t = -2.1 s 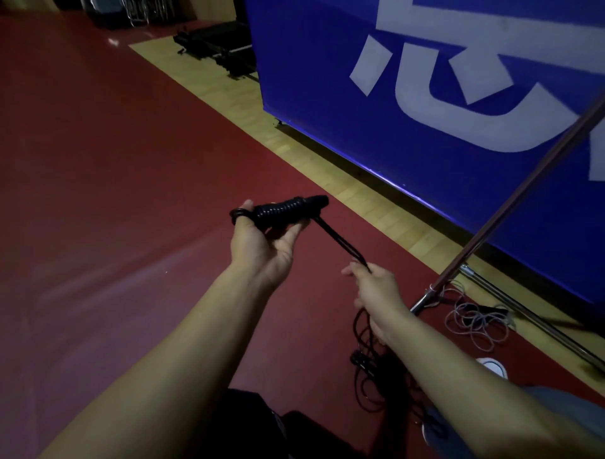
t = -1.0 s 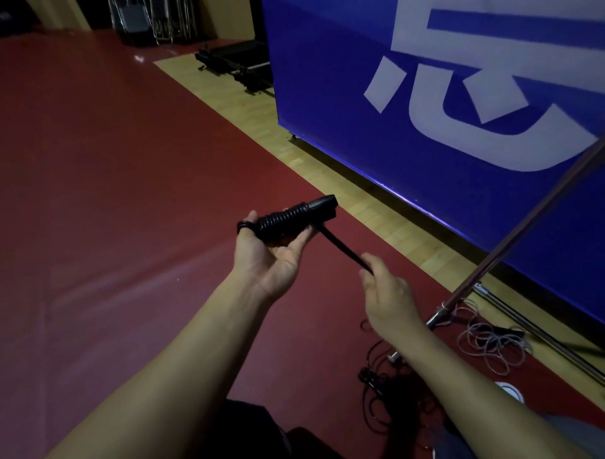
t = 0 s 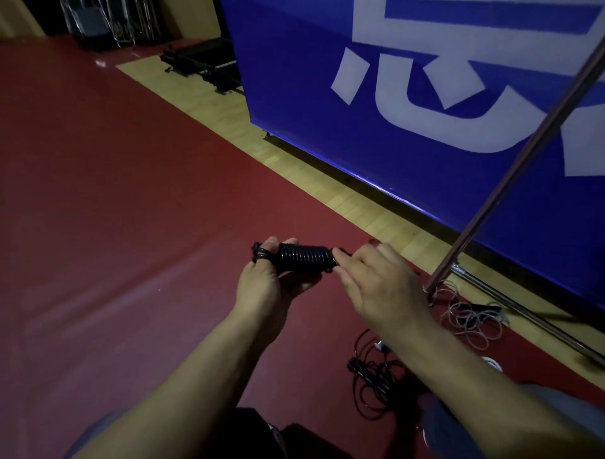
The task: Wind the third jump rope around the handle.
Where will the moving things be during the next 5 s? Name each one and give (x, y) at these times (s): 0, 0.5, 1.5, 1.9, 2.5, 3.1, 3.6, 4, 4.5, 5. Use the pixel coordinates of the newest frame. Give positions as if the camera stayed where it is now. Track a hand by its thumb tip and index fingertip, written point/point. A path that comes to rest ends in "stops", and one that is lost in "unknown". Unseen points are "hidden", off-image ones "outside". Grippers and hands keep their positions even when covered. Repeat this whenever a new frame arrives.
black jump rope: (304, 257) (305, 251) (300, 247) (281, 230) (268, 218) (259, 217) (240, 219) (265, 226) (290, 240) (316, 276)
left hand: (277, 242)/(288, 243) (280, 236)/(285, 235) (281, 232)/(290, 231) (261, 216)/(265, 215) (245, 206)/(253, 206) (233, 204)/(246, 207) (217, 204)/(225, 207) (240, 212)/(252, 217) (262, 220)/(284, 224) (308, 255)/(315, 251)
right hand: (341, 266)/(339, 249) (346, 256)/(326, 271) (331, 261)/(310, 292) (326, 289)/(323, 312) (332, 275)/(322, 299) (326, 290)/(318, 279) (321, 272)/(306, 272) (320, 286)/(309, 290) (329, 271)/(324, 268) (372, 256)/(352, 245)

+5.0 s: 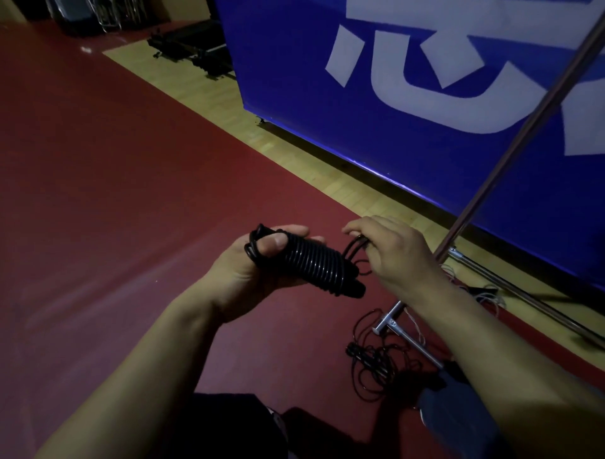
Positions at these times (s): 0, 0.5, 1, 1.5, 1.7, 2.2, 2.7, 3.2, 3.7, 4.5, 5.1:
black jump rope: (310, 262) (309, 247) (303, 239) (299, 241) (297, 248) (282, 232) (272, 226) (251, 216) (259, 223) (279, 222) (318, 284)
left hand: (300, 240)/(308, 236) (281, 227)/(290, 224) (276, 226)/(273, 218) (272, 230)/(285, 231) (270, 227)/(310, 229) (263, 219)/(273, 219) (255, 209)/(257, 206) (236, 199)/(236, 197) (241, 206)/(243, 206) (258, 202)/(271, 204) (311, 240)/(323, 258)
right hand: (368, 240)/(347, 230) (339, 248)/(332, 222) (328, 247)/(327, 217) (326, 249)/(330, 212) (328, 254)/(331, 220) (327, 249)/(341, 212) (320, 280)/(308, 285) (329, 254)/(312, 262) (328, 261)/(313, 261) (284, 285)/(276, 313) (336, 252)/(342, 254)

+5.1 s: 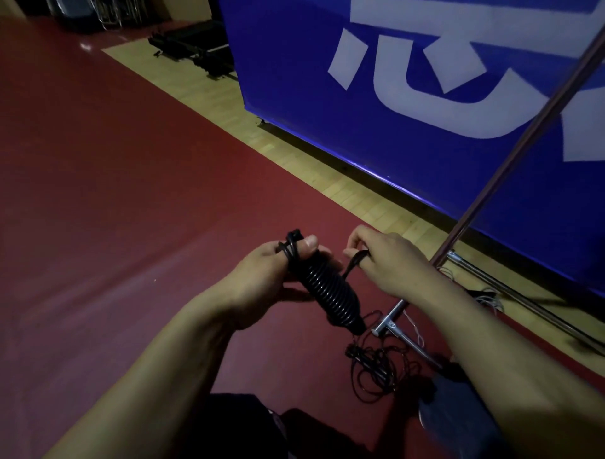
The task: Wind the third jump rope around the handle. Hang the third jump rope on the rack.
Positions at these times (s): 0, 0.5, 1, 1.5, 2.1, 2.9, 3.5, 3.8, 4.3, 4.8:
black jump rope: (324, 284) (319, 260) (336, 276) (429, 348) (426, 369) (406, 354) (415, 342) (407, 348) (391, 337) (352, 328)
left hand: (319, 239)/(330, 258) (308, 236)/(319, 242) (321, 247)/(335, 261) (419, 322)/(450, 338) (425, 346)/(408, 367) (405, 353)/(400, 361) (392, 338)/(402, 350) (402, 346)/(409, 357) (374, 311)/(363, 330) (315, 281)/(315, 289)
right hand: (342, 253)/(348, 254) (336, 249)/(327, 245) (348, 247)/(350, 252) (425, 296)/(398, 299) (425, 328)/(405, 315) (394, 320)/(400, 331) (400, 312)/(407, 324) (392, 327)/(396, 336) (366, 308)/(384, 318) (342, 286)/(315, 262)

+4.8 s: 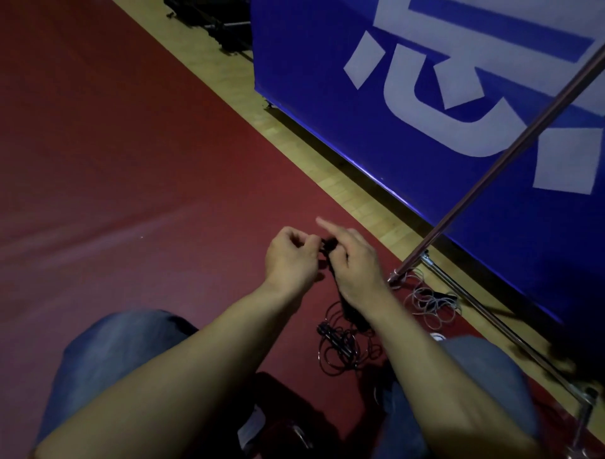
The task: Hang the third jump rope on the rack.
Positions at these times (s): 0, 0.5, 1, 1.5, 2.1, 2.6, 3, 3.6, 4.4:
black jump rope: (338, 282) (337, 266) (345, 277) (360, 293) (512, 313) outside outside outside outside
left hand: (313, 239)/(312, 245) (318, 235)/(318, 232) (312, 236)/(323, 238) (368, 240)/(379, 240) (586, 261)/(585, 229) outside outside outside (541, 203)/(555, 188)
right hand: (336, 246)/(316, 223) (325, 258)/(329, 250) (333, 265)/(332, 251) (362, 241)/(347, 237) (603, 197)/(552, 203) unknown

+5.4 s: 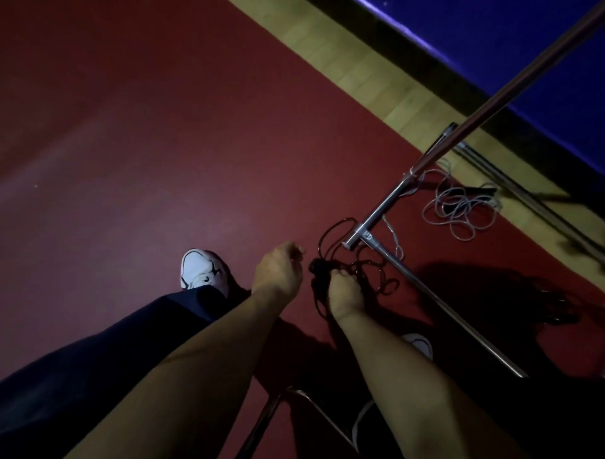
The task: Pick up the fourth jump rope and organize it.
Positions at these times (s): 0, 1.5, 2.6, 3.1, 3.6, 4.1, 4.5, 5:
brown jump rope with black handles: (338, 272) (279, 327) (219, 348) (120, 243) (149, 306) hidden (314, 312) (317, 346)
left hand: (293, 261)/(302, 252) (239, 118)/(240, 222) (77, 64)/(121, 145) outside (62, 82)/(33, 60) unknown
right hand: (338, 281)/(333, 277) (254, 288)/(227, 230) (392, 127)/(223, 185) (382, 180)/(358, 162) (304, 162)/(273, 158) unknown

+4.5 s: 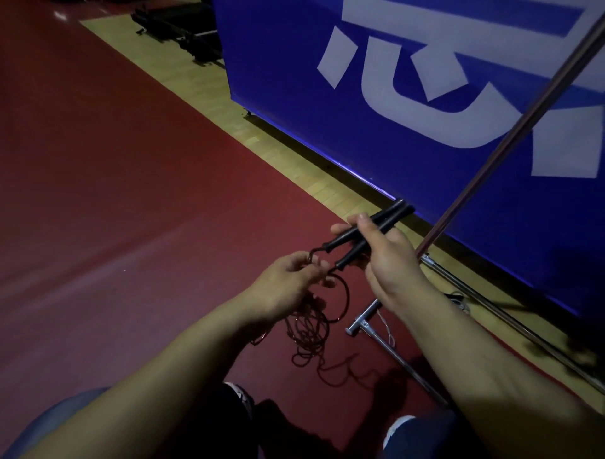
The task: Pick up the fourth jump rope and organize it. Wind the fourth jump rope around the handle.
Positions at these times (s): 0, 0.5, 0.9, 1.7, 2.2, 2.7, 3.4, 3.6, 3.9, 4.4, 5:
brown jump rope with black handles: (333, 279) (334, 285) (311, 281) (328, 300) (328, 308) (297, 287) (333, 268) (331, 266) (329, 270) (327, 264) (306, 239)
left hand: (323, 264)/(328, 269) (340, 300)/(343, 266) (320, 241)/(329, 246) (311, 278)/(285, 239) (318, 251)/(320, 261) (277, 231)/(285, 236) (298, 277)/(321, 278) (303, 279)/(310, 285) (288, 300)/(292, 308) (298, 286)/(290, 295) (253, 214)/(254, 232)
right hand: (362, 215)/(347, 221) (335, 224)/(326, 250) (334, 231)/(298, 255) (331, 246)/(320, 258) (329, 251)/(340, 247) (319, 275)/(316, 280) (390, 210)/(376, 206) (393, 219)/(376, 208) (373, 225)/(367, 234) (379, 212)/(377, 226) (350, 231)/(345, 259)

